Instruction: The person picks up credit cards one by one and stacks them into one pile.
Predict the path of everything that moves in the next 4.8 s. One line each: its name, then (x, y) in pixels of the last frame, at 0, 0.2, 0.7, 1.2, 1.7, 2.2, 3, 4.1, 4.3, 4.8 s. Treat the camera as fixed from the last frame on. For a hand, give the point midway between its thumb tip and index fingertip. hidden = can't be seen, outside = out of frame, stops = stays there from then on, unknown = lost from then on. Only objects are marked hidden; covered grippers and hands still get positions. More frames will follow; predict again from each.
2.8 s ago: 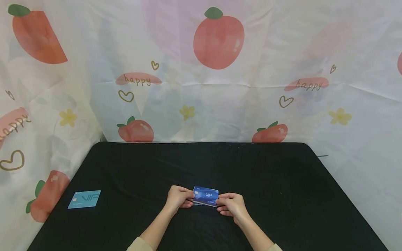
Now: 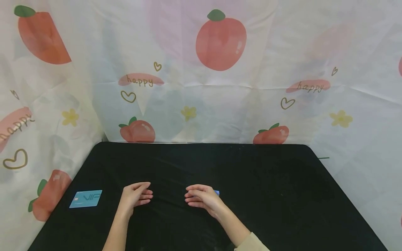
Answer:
light blue VIP card: (86, 199) (86, 199) (86, 199) (86, 199) (86, 199) (86, 199) (86, 199) (100, 199) stops
left hand: (157, 183) (144, 184) (116, 187) (99, 189) (82, 192) (72, 195) (72, 192) (90, 192) stops
right hand: (194, 190) (186, 188) (164, 187) (153, 187) (146, 188) (140, 187) (133, 186) unknown

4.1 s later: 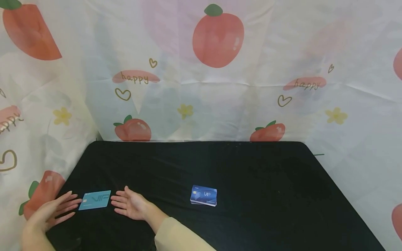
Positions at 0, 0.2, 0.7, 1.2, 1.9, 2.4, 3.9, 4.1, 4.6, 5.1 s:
light blue VIP card: (95, 200) (97, 200) (97, 200) (99, 200) (104, 193) (111, 188) (141, 179) (146, 178) (159, 177) (170, 178)
left hand: (84, 193) (85, 193) (82, 194) (89, 200) (99, 195) (107, 190) (135, 180) (141, 178) (154, 176) (165, 178)

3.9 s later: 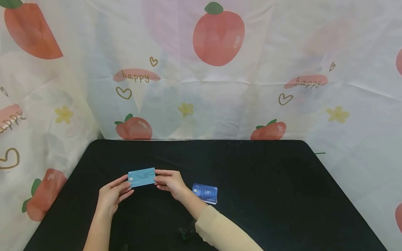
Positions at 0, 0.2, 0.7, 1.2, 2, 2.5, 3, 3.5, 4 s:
light blue VIP card: (141, 177) (147, 176) (160, 175) (170, 177) (190, 181) (198, 185) (203, 190) (205, 192) (205, 193)
left hand: (136, 178) (142, 177) (155, 175) (166, 176) (185, 180) (193, 183) (199, 186) (200, 189) (202, 190)
right hand: (161, 174) (167, 173) (179, 172) (189, 175) (209, 181) (217, 185) (221, 190) (222, 193) (223, 194)

